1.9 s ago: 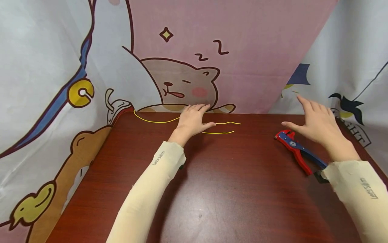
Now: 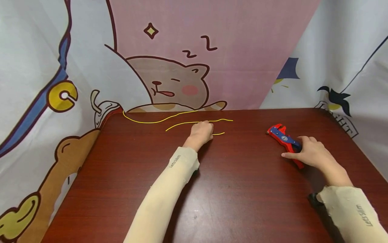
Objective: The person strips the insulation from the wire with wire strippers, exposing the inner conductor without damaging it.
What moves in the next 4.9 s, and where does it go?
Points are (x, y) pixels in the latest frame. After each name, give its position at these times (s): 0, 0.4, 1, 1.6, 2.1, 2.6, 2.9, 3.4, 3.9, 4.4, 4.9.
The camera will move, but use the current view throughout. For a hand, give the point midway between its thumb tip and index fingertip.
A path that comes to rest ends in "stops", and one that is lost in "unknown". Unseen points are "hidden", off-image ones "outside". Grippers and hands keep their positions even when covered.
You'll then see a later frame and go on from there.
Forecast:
red and blue wire stripper: (287, 140) (285, 140) (277, 132) (276, 124) (268, 126) (262, 128) (258, 130) (252, 132) (247, 132) stops
short yellow wire: (214, 134) (212, 134) (211, 132) (209, 130) (208, 125) (208, 117) (212, 117) (216, 119) (219, 120) stops
left hand: (214, 135) (212, 134) (211, 133) (208, 132) (206, 126) (206, 118) (209, 118) (211, 119) (213, 120) stops
right hand: (296, 146) (299, 147) (286, 142) (273, 133) (263, 139) (259, 142) (255, 143) (250, 145) (245, 146) stops

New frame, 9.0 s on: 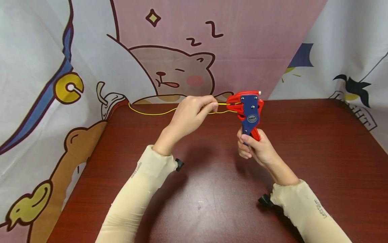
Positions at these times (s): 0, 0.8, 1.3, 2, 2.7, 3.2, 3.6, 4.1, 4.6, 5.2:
red and blue wire stripper: (251, 117) (250, 115) (249, 115) (250, 116) (255, 116) (255, 116) (254, 115) (292, 105) (290, 104) (289, 105)
short yellow wire: (221, 104) (219, 102) (217, 102) (218, 104) (221, 103) (223, 104) (221, 105) (192, 101) (199, 102) (207, 106)
left hand: (220, 108) (218, 106) (215, 106) (213, 107) (222, 107) (222, 104) (219, 106) (192, 103) (200, 103) (208, 107)
right hand: (246, 139) (248, 137) (247, 138) (249, 138) (251, 138) (252, 137) (253, 136) (280, 127) stops

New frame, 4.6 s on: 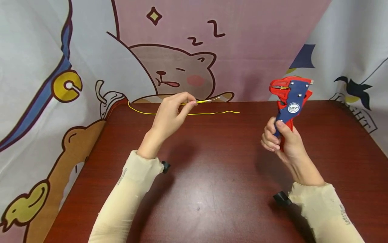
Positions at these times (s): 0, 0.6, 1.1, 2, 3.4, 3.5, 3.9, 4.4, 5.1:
red and blue wire stripper: (292, 106) (291, 106) (289, 107) (288, 108) (289, 109) (288, 109) (284, 110) (282, 111) (282, 113)
short yellow wire: (200, 102) (207, 107) (209, 114) (205, 126) (200, 129) stops
left hand: (201, 103) (209, 108) (211, 115) (208, 128) (200, 127) (200, 127) (199, 127) (201, 121) (208, 115)

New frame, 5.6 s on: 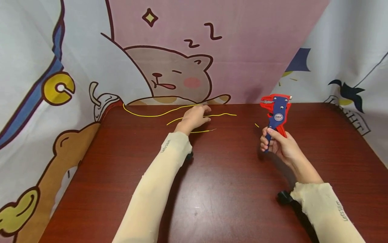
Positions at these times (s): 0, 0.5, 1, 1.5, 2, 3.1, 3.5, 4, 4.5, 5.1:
red and blue wire stripper: (278, 117) (278, 119) (277, 119) (275, 119) (273, 119) (268, 120) (268, 119) stops
medium-length yellow wire: (204, 116) (208, 116) (203, 118) (202, 113) (203, 109) (207, 106) (207, 107) (208, 107) (210, 108) (213, 112)
left hand: (215, 115) (215, 118) (211, 118) (211, 112) (213, 108) (216, 104) (216, 106) (216, 106) (218, 107) (221, 110)
right hand: (271, 133) (270, 135) (270, 136) (268, 135) (266, 135) (262, 136) (260, 135) (260, 135) (259, 135) (256, 135)

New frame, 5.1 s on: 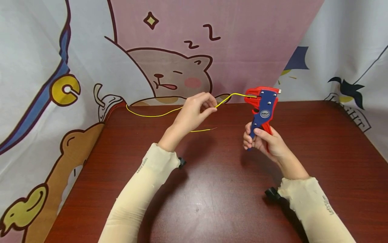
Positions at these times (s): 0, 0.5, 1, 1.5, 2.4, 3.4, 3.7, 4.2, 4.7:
red and blue wire stripper: (265, 113) (263, 112) (264, 112) (263, 112) (260, 113) (254, 115) (250, 113) (248, 114) (252, 115)
left hand: (220, 108) (222, 110) (223, 110) (221, 110) (229, 107) (224, 110) stops
right hand: (255, 131) (254, 130) (254, 131) (253, 131) (252, 132) (248, 134) (254, 127) (239, 133) (241, 133)

